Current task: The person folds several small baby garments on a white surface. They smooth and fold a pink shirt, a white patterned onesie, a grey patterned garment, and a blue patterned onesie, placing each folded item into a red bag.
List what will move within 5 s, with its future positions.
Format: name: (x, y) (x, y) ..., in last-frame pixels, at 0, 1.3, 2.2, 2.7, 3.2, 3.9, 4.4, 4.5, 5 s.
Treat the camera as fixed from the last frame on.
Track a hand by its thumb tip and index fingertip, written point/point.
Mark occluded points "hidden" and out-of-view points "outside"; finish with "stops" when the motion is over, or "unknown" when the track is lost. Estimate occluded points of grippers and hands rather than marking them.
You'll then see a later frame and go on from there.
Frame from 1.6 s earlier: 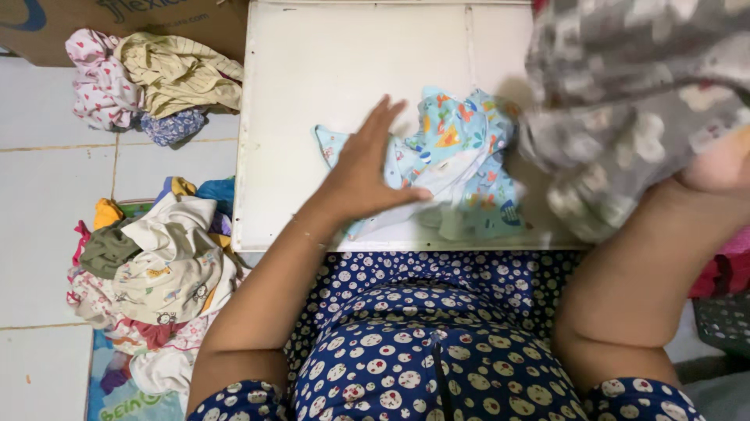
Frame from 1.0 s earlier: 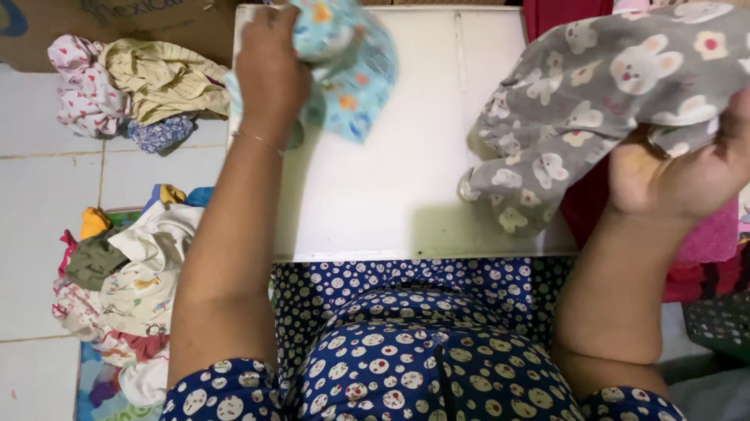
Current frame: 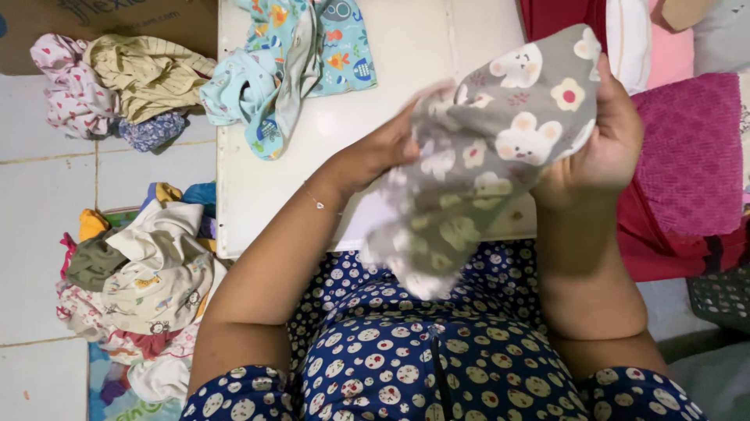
grey bunny-print baby pants: (486, 152) (455, 122) (523, 121) (540, 144) (424, 120) (412, 113) (404, 124) stops
left hand: (425, 153)/(445, 99) (457, 180)/(442, 125) (431, 187)/(428, 162) (426, 239)/(434, 212) (386, 191)/(378, 152) (376, 202)/(374, 182) (383, 199)/(376, 191) (382, 195)/(374, 186) (372, 222)/(381, 196)
right hand: (602, 64)/(556, 58) (523, 102)/(524, 59) (594, 73)/(634, 36) (631, 48)/(626, 44) (492, 18)/outside (410, 224)/(405, 197) (433, 201)/(436, 189) (433, 197)/(440, 181) (431, 207)/(432, 190)

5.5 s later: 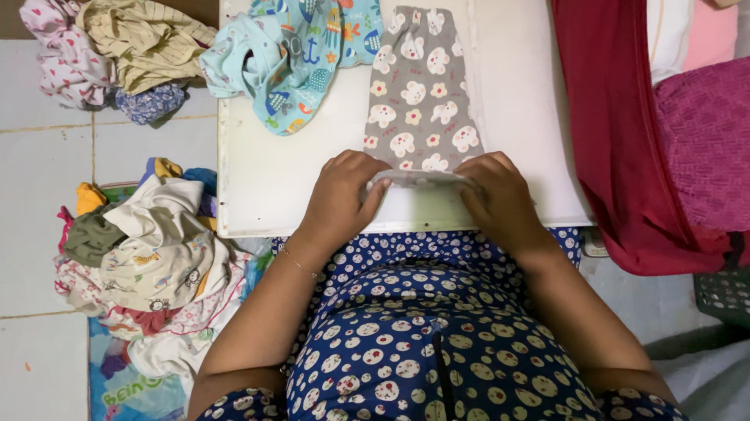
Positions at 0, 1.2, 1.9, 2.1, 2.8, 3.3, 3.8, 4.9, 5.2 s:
grey bunny-print baby pants: (420, 103) (426, 112) (417, 107) (416, 105) (419, 133) (422, 131) (420, 166) (413, 176) (606, 123)
left hand: (384, 183)/(386, 173) (382, 166)/(388, 163) (378, 188)/(388, 158) (382, 179)/(388, 155) (391, 182)/(385, 168) (376, 177)/(382, 146) (375, 154)/(366, 135) (368, 147)/(373, 128) (396, 182)/(392, 138)
right hand: (458, 186)/(457, 176) (479, 303)/(467, 274) (448, 201)/(441, 152) (455, 188)/(445, 154) (458, 165)/(467, 158) (464, 170)/(464, 139) (469, 160)/(474, 138) (429, 183)/(431, 149) (628, 150)/(632, 122)

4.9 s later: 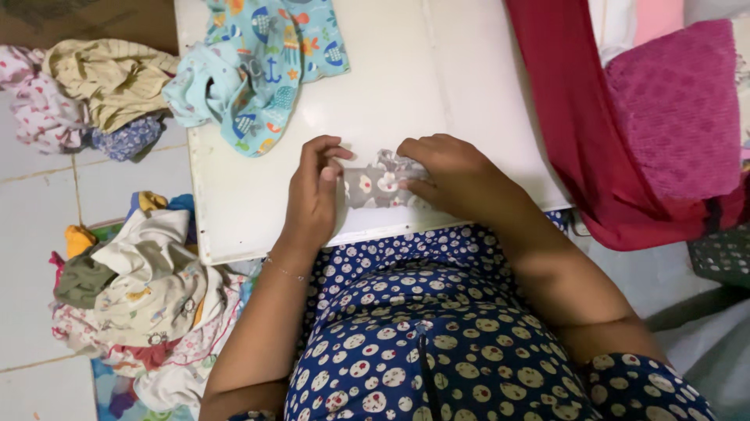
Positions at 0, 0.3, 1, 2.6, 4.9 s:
grey bunny-print baby pants: (384, 184) (556, 111) hidden hidden hidden
blue sea-print baby shirt: (275, 58) (275, 58) (275, 58) (275, 58) (316, 74)
left hand: (336, 161)/(339, 141) (372, 190)/(362, 147) (373, 190)/(365, 148) (369, 190)/(360, 149) (350, 84)/(350, 56)
right hand: (400, 188)/(399, 155) (580, 136)/(582, 108) outside (424, 171)/(423, 172) (447, 147)/(443, 134)

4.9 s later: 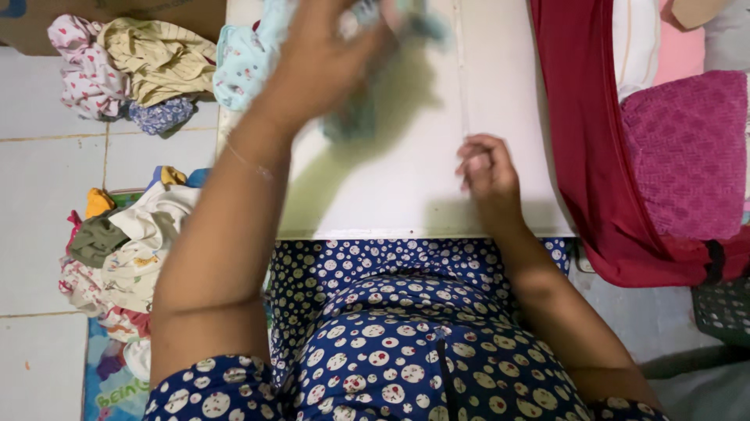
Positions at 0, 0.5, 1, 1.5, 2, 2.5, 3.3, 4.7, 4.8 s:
blue sea-print baby shirt: (369, 64) (417, 149) (429, 160) (420, 195) (415, 138) (417, 122) (427, 93) stops
left hand: (396, 80)/(400, 53) (382, 171)/(383, 131) (431, 240)/(418, 165) (416, 214)/(421, 187) (337, 56)/(289, 8) (382, 101)/(368, 83) (357, 56)/(353, 48) (389, 71)/(381, 64) (394, 55)/(385, 59)
right hand: (472, 157)/(470, 144) (460, 170)/(488, 135) (502, 150)/(506, 140) (470, 187)/(459, 163) (536, 67)/(570, 37) (476, 85)/(496, 76) (525, 36)/(526, 35) (469, 67)/(462, 66) (469, 74)/(466, 71)

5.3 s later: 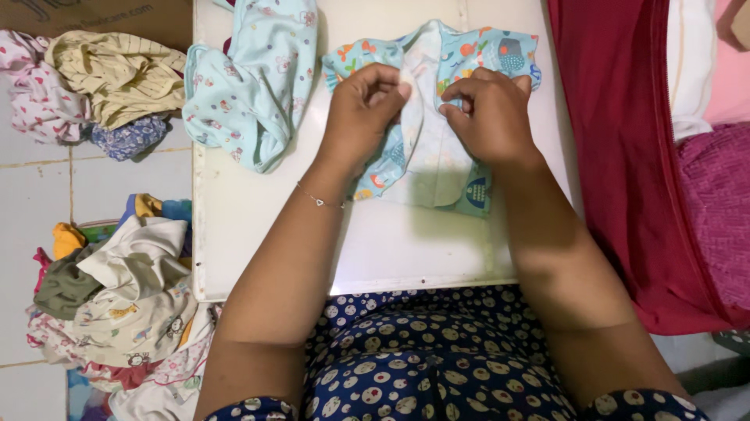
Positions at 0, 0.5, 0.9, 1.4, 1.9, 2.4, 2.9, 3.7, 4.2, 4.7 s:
left hand: (408, 86)/(402, 89) (429, 97)/(413, 99) (427, 94)/(422, 92) (427, 99)/(425, 89) (397, 83)/(402, 74) (414, 136)/(375, 136) (407, 97)/(395, 94) (425, 96)/(418, 98) (430, 109)/(427, 97) (419, 100)/(424, 91)
right hand: (447, 110)/(449, 107) (436, 98)/(441, 98) (432, 97)/(440, 90) (436, 92)/(442, 84) (452, 92)/(451, 93) (429, 138)/(429, 120) (433, 109)/(439, 106) (430, 102)/(439, 105) (440, 98)/(440, 102) (436, 98)/(432, 102)

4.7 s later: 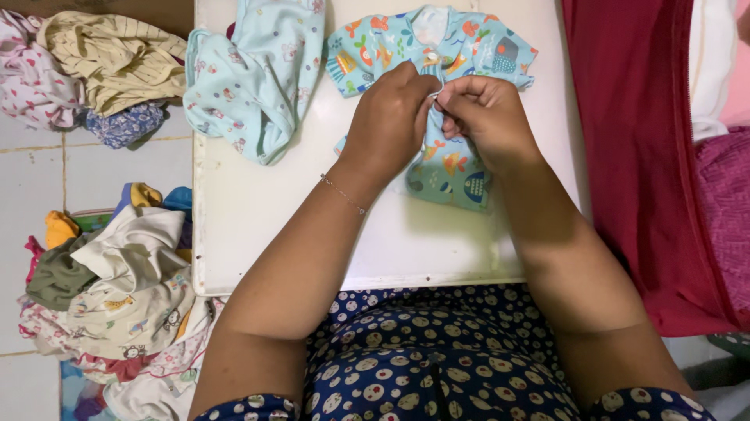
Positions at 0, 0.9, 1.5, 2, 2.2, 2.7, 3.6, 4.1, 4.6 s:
left hand: (429, 98)/(434, 88) (425, 92)/(415, 95) (430, 92)/(429, 92) (437, 95)/(437, 95) (434, 95)/(435, 93) (431, 93)/(430, 95) (433, 106)/(437, 97) (417, 101)/(419, 86) (408, 123)/(402, 120)
right hand: (445, 96)/(441, 100) (433, 99)/(443, 106) (441, 95)/(446, 100) (448, 93)/(448, 100) (450, 93)/(451, 99) (443, 96)/(450, 102) (444, 101)/(443, 107) (427, 147)/(443, 129) (455, 115)/(456, 109)

